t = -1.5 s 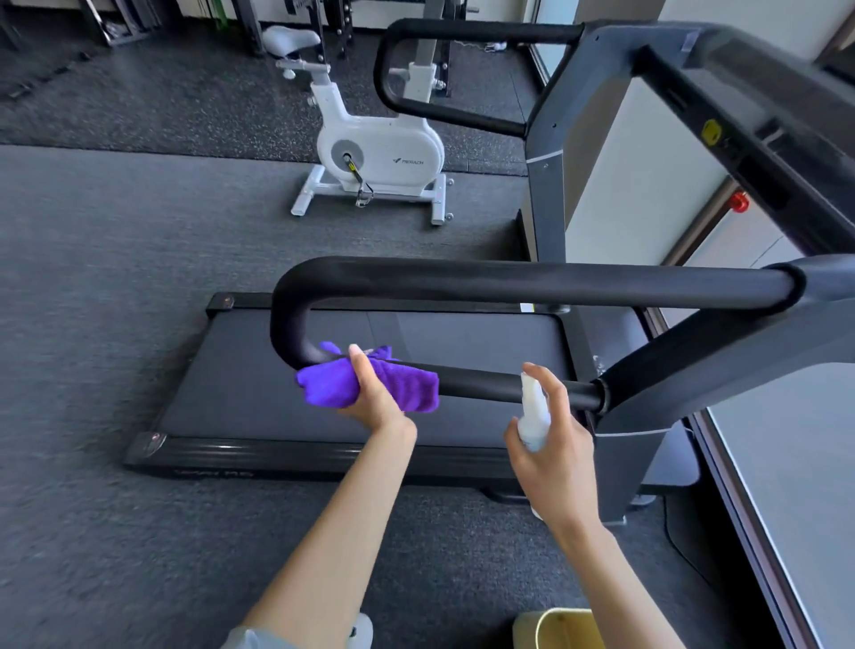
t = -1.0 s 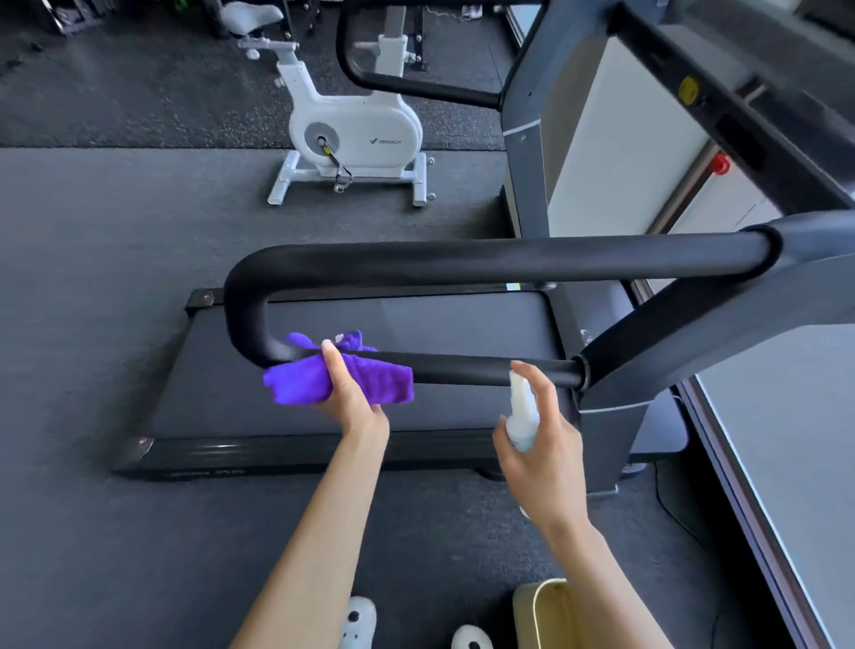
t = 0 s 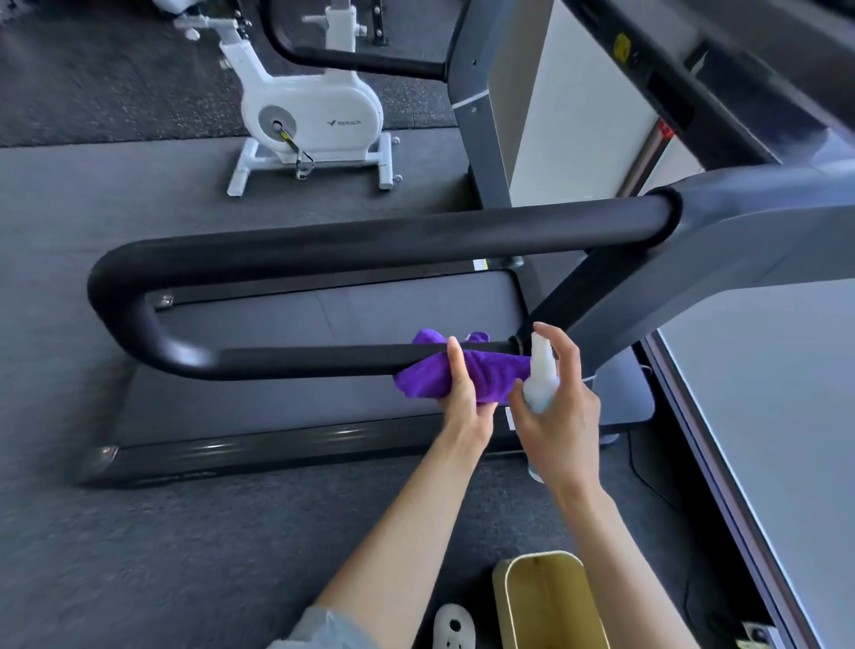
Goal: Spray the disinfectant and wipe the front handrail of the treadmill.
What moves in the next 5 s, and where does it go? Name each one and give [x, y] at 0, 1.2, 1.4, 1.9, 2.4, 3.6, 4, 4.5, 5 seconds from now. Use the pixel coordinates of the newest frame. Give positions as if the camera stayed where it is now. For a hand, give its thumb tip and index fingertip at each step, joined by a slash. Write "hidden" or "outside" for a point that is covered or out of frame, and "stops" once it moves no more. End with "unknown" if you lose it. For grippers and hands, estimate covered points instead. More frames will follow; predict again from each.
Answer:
purple towel: [465, 371] [204, 383] [144, 358] [118, 255] [237, 239] [536, 211] [227, 233] [202, 345] [291, 267]
small translucent spray bottle: [541, 395] [441, 411] [424, 414] [441, 403] [454, 388] [527, 435] [440, 426] [459, 440] [513, 442]
left hand: [455, 329]/[465, 342] [209, 357]/[183, 347] [191, 349]/[128, 321] [179, 303]/[141, 211] [296, 283]/[264, 197] [579, 255]/[547, 165] [294, 271]/[254, 187] [137, 313]/[132, 343] [232, 222]/[256, 277]
right hand: [518, 387]/[534, 330] [419, 404]/[421, 345] [404, 405]/[406, 347] [416, 394]/[425, 335] [430, 378]/[441, 317] [500, 422]/[516, 362] [418, 417]/[421, 355] [438, 429]/[437, 370] [486, 430]/[497, 373]

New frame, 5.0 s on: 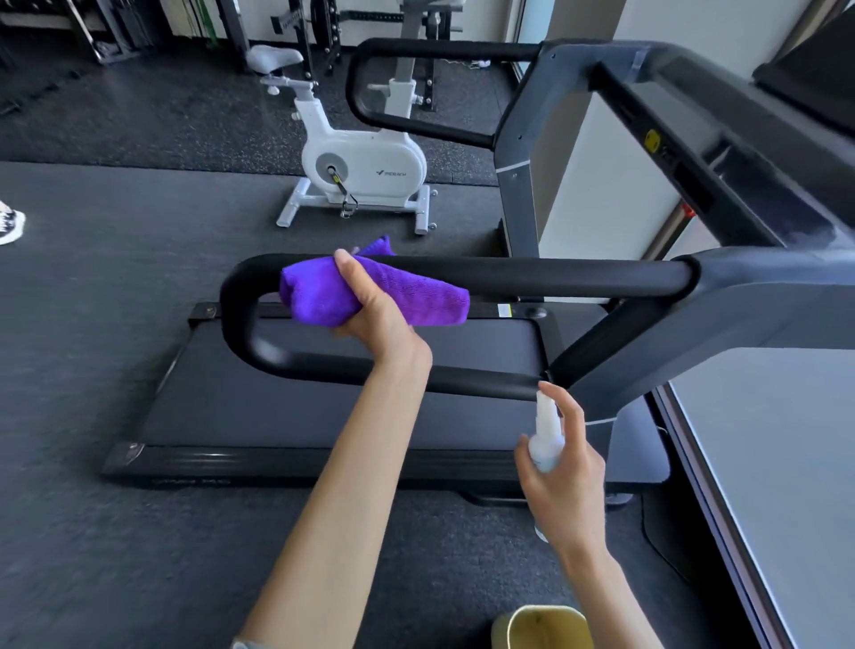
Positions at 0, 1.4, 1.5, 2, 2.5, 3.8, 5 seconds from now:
purple towel: [374, 288] [292, 329] [268, 354] [245, 262] [221, 367] [436, 362] [359, 362]
small translucent spray bottle: [546, 454] [543, 455] [525, 447] [512, 431] [497, 445] [549, 456] [565, 473]
left hand: [343, 247]/[340, 293] [267, 273]/[266, 294] [252, 300]/[242, 306] [283, 271]/[236, 238] [259, 369]/[204, 357] [463, 379]/[430, 363] [366, 399]/[379, 351]
right hand: [522, 443]/[538, 392] [519, 445]/[536, 392] [503, 438]/[517, 385] [488, 422]/[505, 368] [476, 435]/[487, 384] [527, 448]/[541, 398] [540, 455]/[565, 408]

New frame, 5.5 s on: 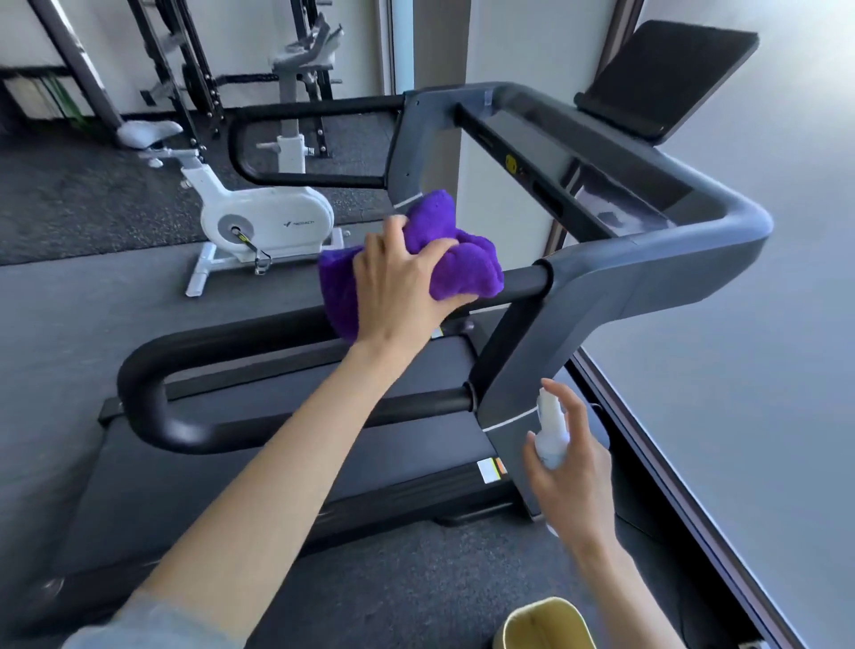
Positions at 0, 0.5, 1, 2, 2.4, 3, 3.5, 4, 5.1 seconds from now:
purple towel: [421, 262] [482, 281] [286, 315] [450, 288] [345, 306] [610, 255] [642, 223] [552, 274] [601, 252]
small translucent spray bottle: [552, 450] [518, 426] [447, 426] [462, 440] [470, 437] [670, 366] [706, 344] [692, 360] [685, 157]
left hand: [478, 290]/[450, 243] [521, 311]/[507, 256] [334, 345]/[308, 295] [491, 310]/[472, 256] [373, 340]/[359, 291] [653, 290]/[654, 225] [676, 251]/[661, 194] [566, 309]/[585, 240] [636, 265]/[607, 220]
right hand: [527, 439]/[540, 387] [496, 421]/[503, 363] [429, 418]/[432, 364] [456, 423]/[474, 368] [468, 423]/[483, 363] [648, 358]/[684, 296] [679, 336]/[721, 281] [667, 352]/[715, 299] [683, 159]/[736, 102]

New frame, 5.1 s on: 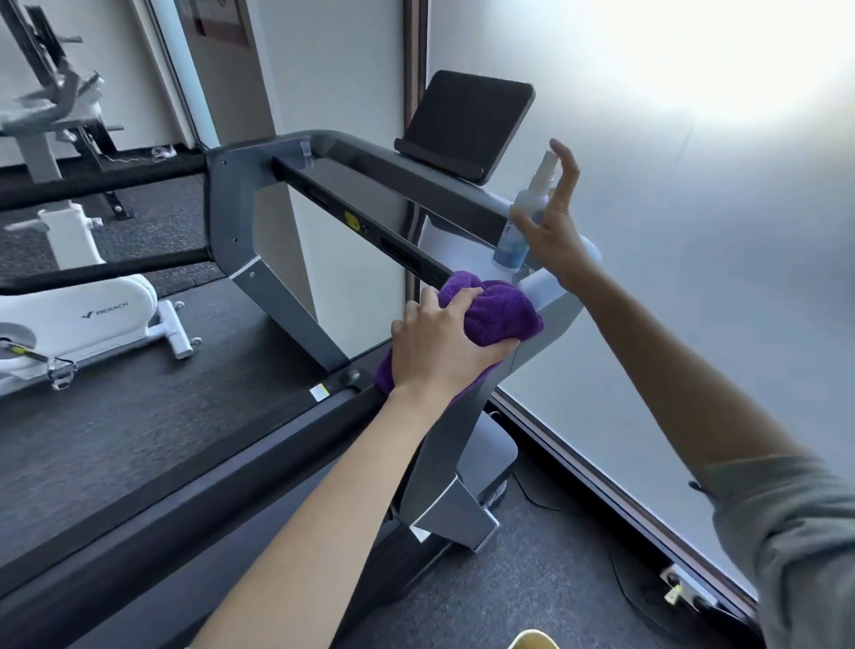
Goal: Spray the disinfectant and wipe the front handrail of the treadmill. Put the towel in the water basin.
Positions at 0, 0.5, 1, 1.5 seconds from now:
purple towel: [478, 325] [476, 323] [474, 319] [566, 344]
small translucent spray bottle: [525, 217] [509, 226] stops
left hand: [517, 335]/[473, 288] [516, 338]/[475, 289] [511, 328]/[477, 286] [576, 314]/[552, 238]
right hand: [520, 214]/[549, 159] [500, 227]/[512, 167] [520, 217]/[561, 179] [618, 344]/[614, 312]

